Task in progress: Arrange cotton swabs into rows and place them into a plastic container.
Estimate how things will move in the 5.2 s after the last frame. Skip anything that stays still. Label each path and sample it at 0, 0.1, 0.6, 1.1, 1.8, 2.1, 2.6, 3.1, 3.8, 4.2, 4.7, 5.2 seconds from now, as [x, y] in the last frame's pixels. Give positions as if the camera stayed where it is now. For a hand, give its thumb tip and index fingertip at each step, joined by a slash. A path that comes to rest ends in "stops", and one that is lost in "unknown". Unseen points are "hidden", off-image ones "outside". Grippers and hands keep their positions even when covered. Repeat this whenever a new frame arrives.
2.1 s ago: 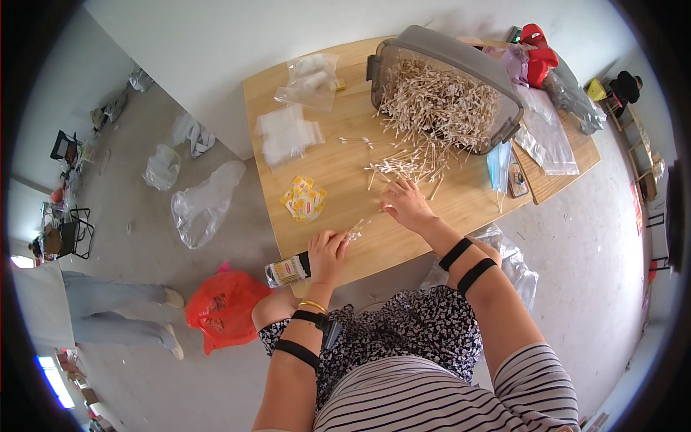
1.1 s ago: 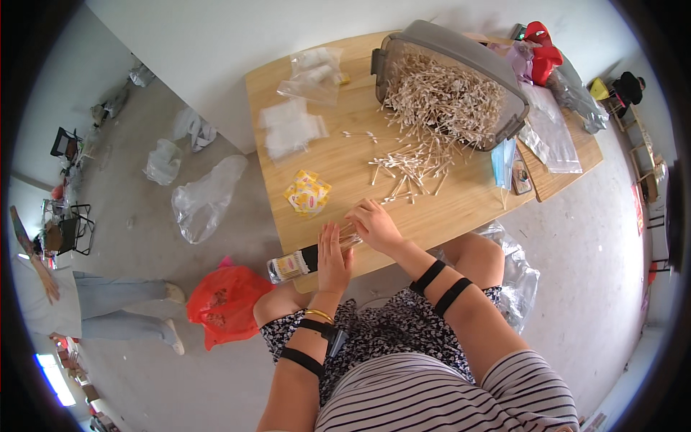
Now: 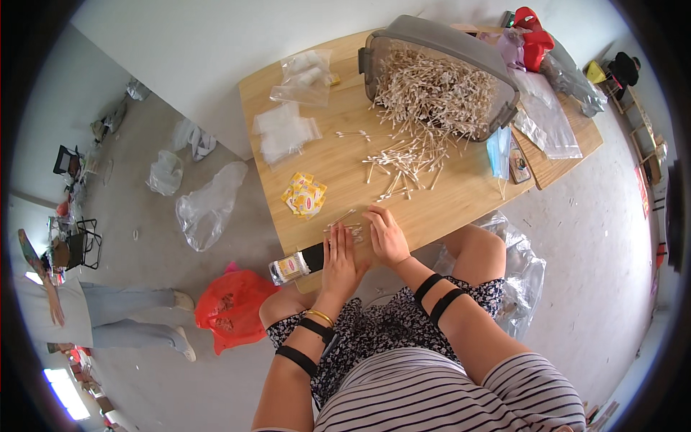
left hand: [369, 261]/[345, 230] [369, 261]/[345, 230] [365, 243]/[343, 215] [363, 234]/[338, 207] [370, 252]/[344, 222] [370, 254]/[345, 225] [366, 246]/[347, 218] [368, 246]/[340, 220] [373, 252]/[351, 224] [372, 256]/[349, 225] [362, 247]/[342, 220] [353, 237]/[332, 212]

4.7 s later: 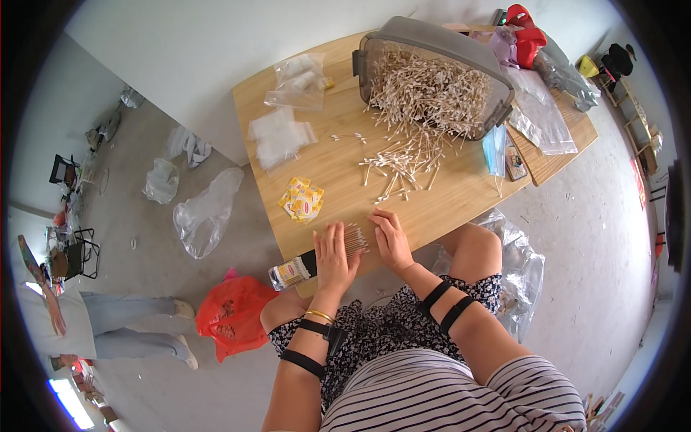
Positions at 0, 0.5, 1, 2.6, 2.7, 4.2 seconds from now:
left hand: [361, 249]/[340, 223] [352, 239]/[330, 215] [348, 243]/[341, 220] [363, 258]/[328, 239] [363, 258]/[328, 239] [360, 251]/[339, 229]
right hand: [378, 228]/[371, 218] [354, 229]/[345, 215] [386, 235]/[378, 223] [359, 259]/[369, 223] [359, 259]/[369, 223] [359, 225]/[352, 219]

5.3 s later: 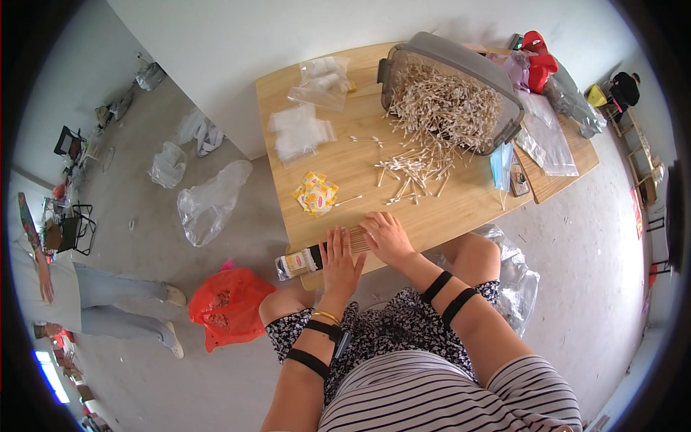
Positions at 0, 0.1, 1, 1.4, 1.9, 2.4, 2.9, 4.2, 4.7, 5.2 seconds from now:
bunch of cotton swabs: [357, 239] [357, 239] [356, 240] [355, 241] [356, 242] [326, 255] [319, 257] [303, 263] [307, 260] [293, 263]
right hand: [367, 237]/[363, 223] [369, 237]/[363, 222] [372, 245]/[368, 224] [356, 258]/[362, 224] [356, 260]/[365, 223] [332, 268]/[333, 236] [327, 267]/[325, 238] [310, 278]/[317, 242] [318, 262]/[317, 245] [316, 266]/[307, 261]

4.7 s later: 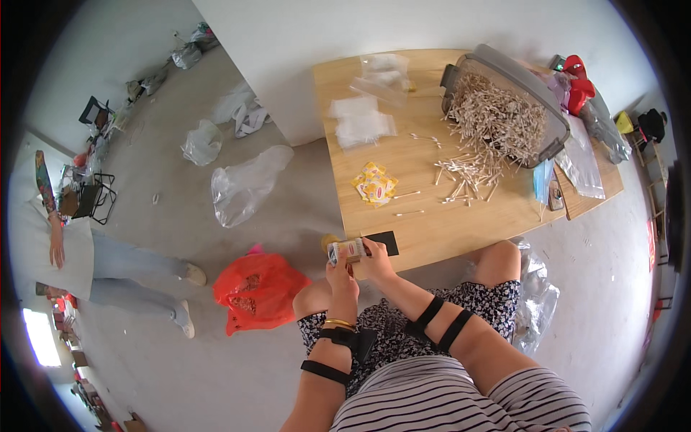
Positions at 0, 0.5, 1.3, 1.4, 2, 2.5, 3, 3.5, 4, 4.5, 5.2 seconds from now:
bunch of cotton swabs: [350, 251] [334, 252] [314, 291] [328, 300] [428, 353] [440, 335] [432, 319] [431, 313] [418, 286] [404, 256] hidden
small plastic bag with yellow label: [345, 251] [335, 252] [313, 287] [326, 295] [421, 346] [434, 326] [428, 310] [427, 305] [415, 281] [403, 254] [398, 254]
left hand: [342, 247]/[339, 247] [338, 250]/[332, 248] [317, 300]/[315, 275] [337, 311]/[326, 285] [424, 337]/[424, 328] [436, 337]/[432, 322] [424, 315]/[423, 303] [416, 310]/[418, 302] [410, 277]/[402, 275] [399, 248]/[387, 255] [398, 252]/[384, 256]
right hand: [361, 253]/[361, 237] [359, 258]/[350, 251] [333, 286]/[328, 278] [352, 311]/[350, 301] [448, 361]/[449, 353] [461, 337]/[459, 318] [449, 309]/[443, 297] [448, 299]/[441, 291] [432, 271]/[430, 269] [413, 244]/[419, 246] [404, 251]/[414, 250]

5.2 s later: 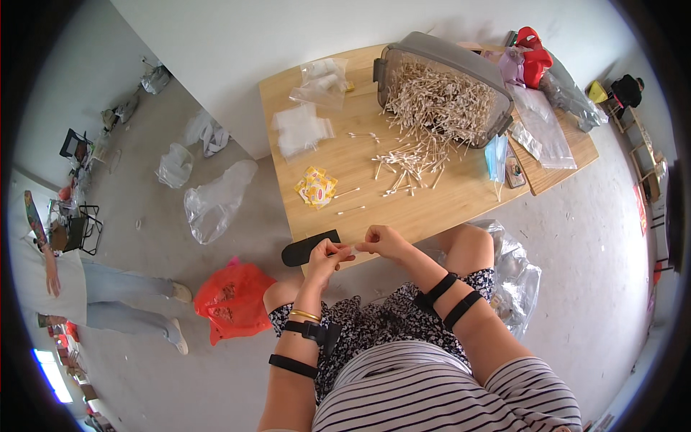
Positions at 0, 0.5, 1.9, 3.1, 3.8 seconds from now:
bunch of cotton swabs: hidden hidden [357, 275] [358, 295] [327, 273]
small plastic bag with yellow label: [351, 251] [349, 246] [357, 275] [358, 295] [327, 273]
left hand: [348, 248]/[335, 253] [347, 244]/[335, 248] [363, 282]/[358, 279] [372, 307]/[371, 286] [351, 287]/[346, 264]
right hand: [355, 248]/[367, 245] [351, 246]/[363, 238] [349, 264]/[350, 258] [363, 280]/[352, 273] [360, 282]/[357, 276]

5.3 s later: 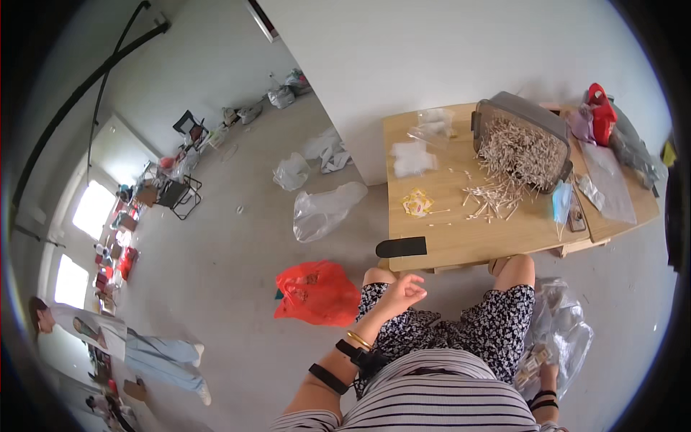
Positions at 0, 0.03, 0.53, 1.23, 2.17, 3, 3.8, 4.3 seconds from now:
small empty clear plastic bag: hidden hidden hidden [410, 169] [410, 162] [383, 246] [375, 242] [379, 264]
left hand: [424, 294]/[421, 282] [421, 295]/[419, 283] [427, 277]/[425, 271] [416, 180]/[410, 174] [414, 169]/[411, 168] [381, 249]/[376, 246] [370, 257]/[373, 260] [375, 272]/[360, 247]
right hand: [543, 359]/[547, 360] [541, 359]/[544, 362] [542, 295]/[542, 296] [450, 239]/[453, 240] [448, 239]/[450, 239] [395, 246]/[393, 240] [374, 263]/[381, 259] [384, 259]/[388, 258]

